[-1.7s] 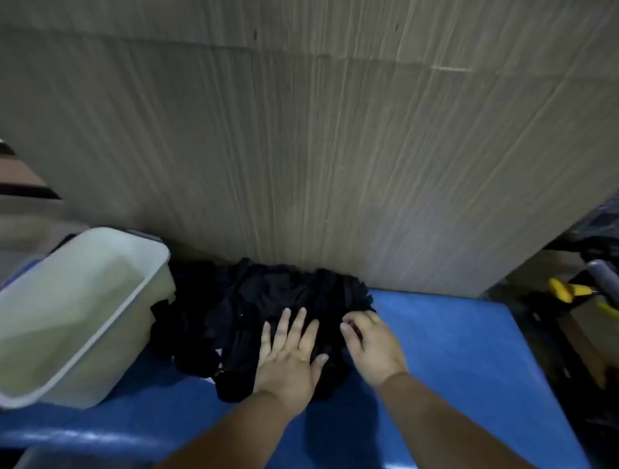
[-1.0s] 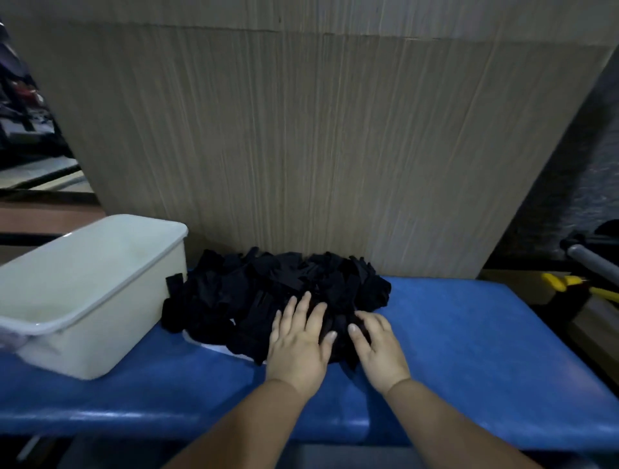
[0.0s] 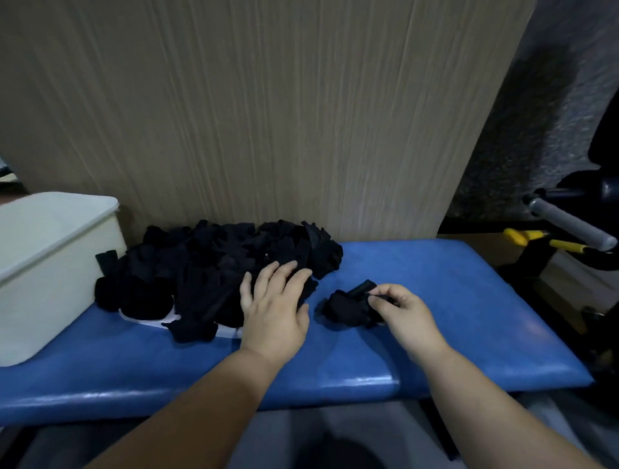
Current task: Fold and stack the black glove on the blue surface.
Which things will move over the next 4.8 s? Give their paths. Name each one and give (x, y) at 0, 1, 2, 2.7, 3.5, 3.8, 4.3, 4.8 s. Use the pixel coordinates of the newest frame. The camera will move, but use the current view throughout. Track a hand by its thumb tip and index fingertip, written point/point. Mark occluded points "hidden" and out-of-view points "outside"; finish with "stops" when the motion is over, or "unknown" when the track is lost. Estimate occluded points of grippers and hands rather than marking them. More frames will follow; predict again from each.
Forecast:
black fingerless glove: (348, 306) (374, 306) (361, 295) (366, 293) (374, 295) (375, 288) (385, 297) (416, 294)
left hand: (305, 306)/(308, 275) (354, 313)/(363, 284) (350, 300)/(340, 303) (357, 303)/(353, 300) (360, 263)/(345, 278) (352, 282)/(338, 273) (365, 275)/(355, 274) (380, 287)/(369, 267)
right hand: (369, 299)/(366, 298) (379, 296)/(384, 279) (374, 305)/(387, 310) (379, 313)/(383, 306) (400, 312)/(388, 290) (396, 272)/(399, 277) (398, 278)/(388, 278) (428, 274)/(421, 275)

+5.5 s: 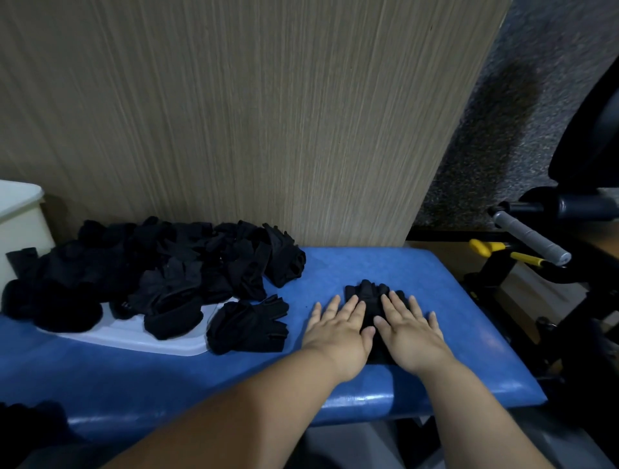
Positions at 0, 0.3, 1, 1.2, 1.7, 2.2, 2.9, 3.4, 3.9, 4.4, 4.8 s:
black fingerless glove: (375, 314) (374, 315) (368, 342) stops
black fingerless glove: (21, 430) (21, 430) (21, 430) (21, 430) (29, 428) (36, 426) (65, 413) (192, 331) (334, 303) (343, 300) (338, 303)
left hand: (369, 323)/(360, 297) (369, 325)/(357, 296) (291, 287)/(278, 257) (222, 288)/(211, 260) (57, 338)/(51, 313) outside (13, 392)/(12, 386) (171, 303)/(170, 291) (332, 303)/(324, 299) (332, 309)/(338, 298) (329, 315)/(331, 307)
right hand: (379, 315)/(385, 293) (380, 315)/(384, 291) (305, 293)/(303, 281) (243, 292)/(239, 276) (88, 342)/(84, 315) outside/(5, 384) (21, 423)/(42, 403) (179, 316)/(182, 307) (340, 304)/(341, 289) (355, 313)/(347, 303) (348, 310)/(352, 304)

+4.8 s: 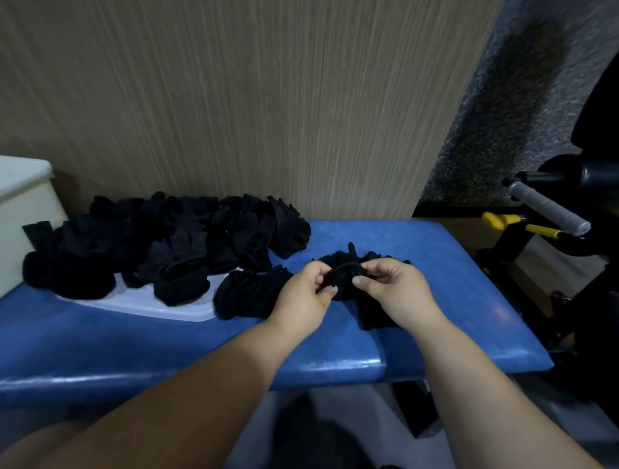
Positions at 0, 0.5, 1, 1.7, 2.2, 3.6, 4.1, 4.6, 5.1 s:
black fingerless glove: (377, 311) (377, 311) (377, 311) (377, 311) (377, 311) (377, 311) (377, 311) (377, 311) (396, 294)
black fingerless glove: (342, 274) (337, 279) (333, 281) (337, 278) (336, 273) (338, 277) (335, 286) (333, 281) (346, 288)
left hand: (333, 284)/(335, 276) (323, 279)/(325, 267) (328, 285)/(315, 290) (328, 278)/(317, 283) (324, 286)/(316, 288) (322, 279)/(316, 263) (319, 281)/(319, 266) (333, 289)/(328, 264) (334, 294)/(331, 269)
right hand: (351, 278)/(355, 272) (339, 279)/(350, 282) (339, 280)/(342, 282) (348, 277)/(358, 279) (362, 280)/(360, 271) (356, 258)/(366, 254) (357, 289)/(345, 262) (348, 292)/(344, 265) (394, 263)/(402, 256)

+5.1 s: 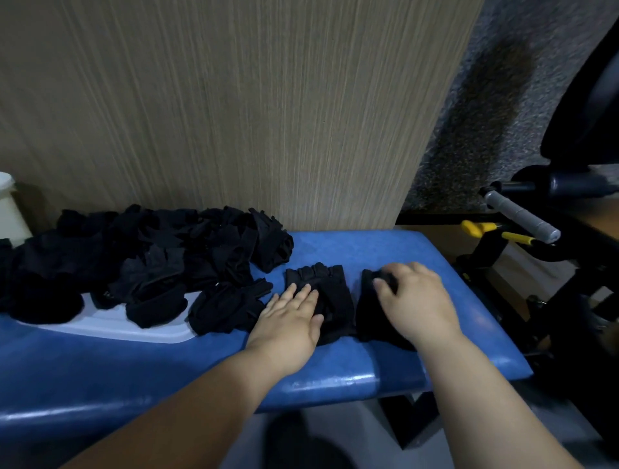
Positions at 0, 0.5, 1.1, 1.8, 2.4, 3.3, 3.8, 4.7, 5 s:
black fingerless glove: (379, 309) (392, 308) (389, 299) (342, 307) (332, 306) (330, 301) (334, 305) (343, 301) (343, 296)
black fingerless glove: (323, 301) (323, 301) (323, 301) hidden hidden hidden hidden (339, 308) (341, 305)
left hand: (318, 308)/(315, 283) (326, 310)/(323, 285) (336, 307)/(335, 287) (327, 279)/(310, 312) (311, 295)/(293, 271) (326, 307)/(322, 281) (311, 309)/(320, 285) (320, 301)/(330, 297) (316, 288)/(319, 282)
right hand: (377, 276)/(385, 268) (401, 301)/(413, 308) (381, 260)/(384, 277) (359, 288)/(367, 287) (351, 291)/(342, 281) (338, 304)/(337, 281) (359, 302)/(350, 279) (361, 344)/(347, 300) (354, 305)/(353, 289)

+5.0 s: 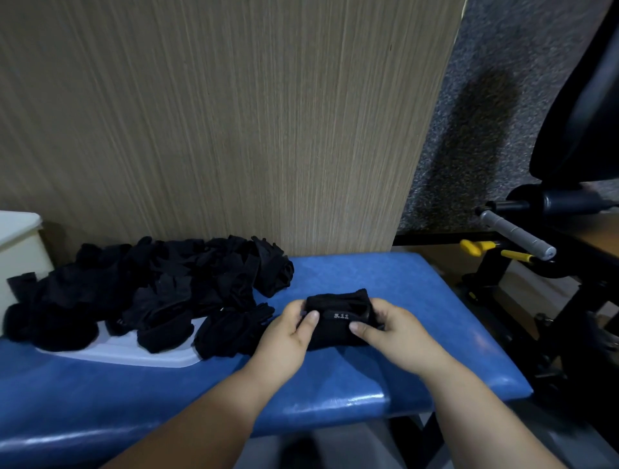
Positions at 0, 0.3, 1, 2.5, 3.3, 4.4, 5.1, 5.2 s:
black fingerless glove: (339, 318) (342, 322) (346, 326) (349, 325) (381, 262) (375, 263) (373, 255) (376, 257)
black fingerless glove: (339, 327) (342, 330) (346, 334) (350, 332) (381, 266) (375, 266) (373, 259) (377, 261)
left hand: (314, 311)/(317, 305) (313, 313)/(303, 287) (339, 325)/(332, 293) (341, 321)/(325, 320) (376, 257)/(361, 254) (367, 254)/(362, 243) (359, 251)/(349, 248) (351, 256)/(341, 254)
right hand: (350, 327)/(349, 311) (351, 317)/(356, 309) (356, 319)/(349, 281) (355, 322)/(370, 321) (392, 255)/(397, 253) (384, 250)/(388, 244) (388, 245)/(394, 235) (384, 253)/(389, 244)

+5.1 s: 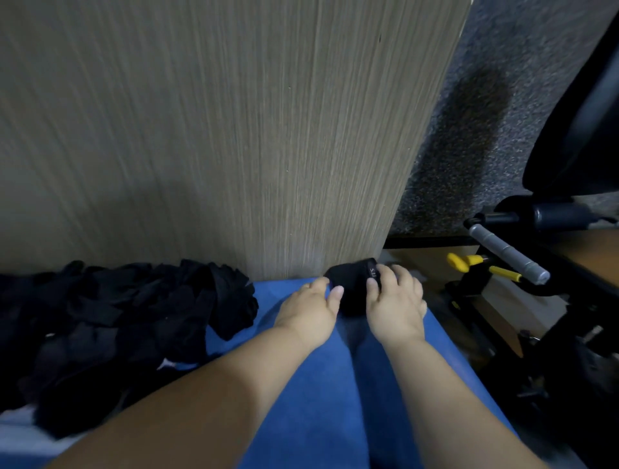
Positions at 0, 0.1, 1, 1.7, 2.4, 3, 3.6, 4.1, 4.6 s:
black fingerless glove: (169, 389) (169, 389) (204, 390) (304, 375) (317, 376) (313, 381) (311, 362) (316, 373) (326, 371)
left hand: (336, 286)/(325, 278) (326, 295)/(315, 287) (172, 408)/(172, 372) (283, 388)/(273, 339) (308, 407)/(311, 363) (306, 414)/(306, 398) (303, 388)/(294, 388) (295, 369)/(283, 377) (318, 381)/(300, 369)
right hand: (371, 278)/(378, 263) (366, 289)/(372, 275) (201, 397)/(221, 370) (310, 373)/(317, 347) (324, 413)/(328, 393) (320, 407)/(328, 393) (323, 393)/(344, 398) (333, 391)/(343, 395) (344, 367)/(348, 368)

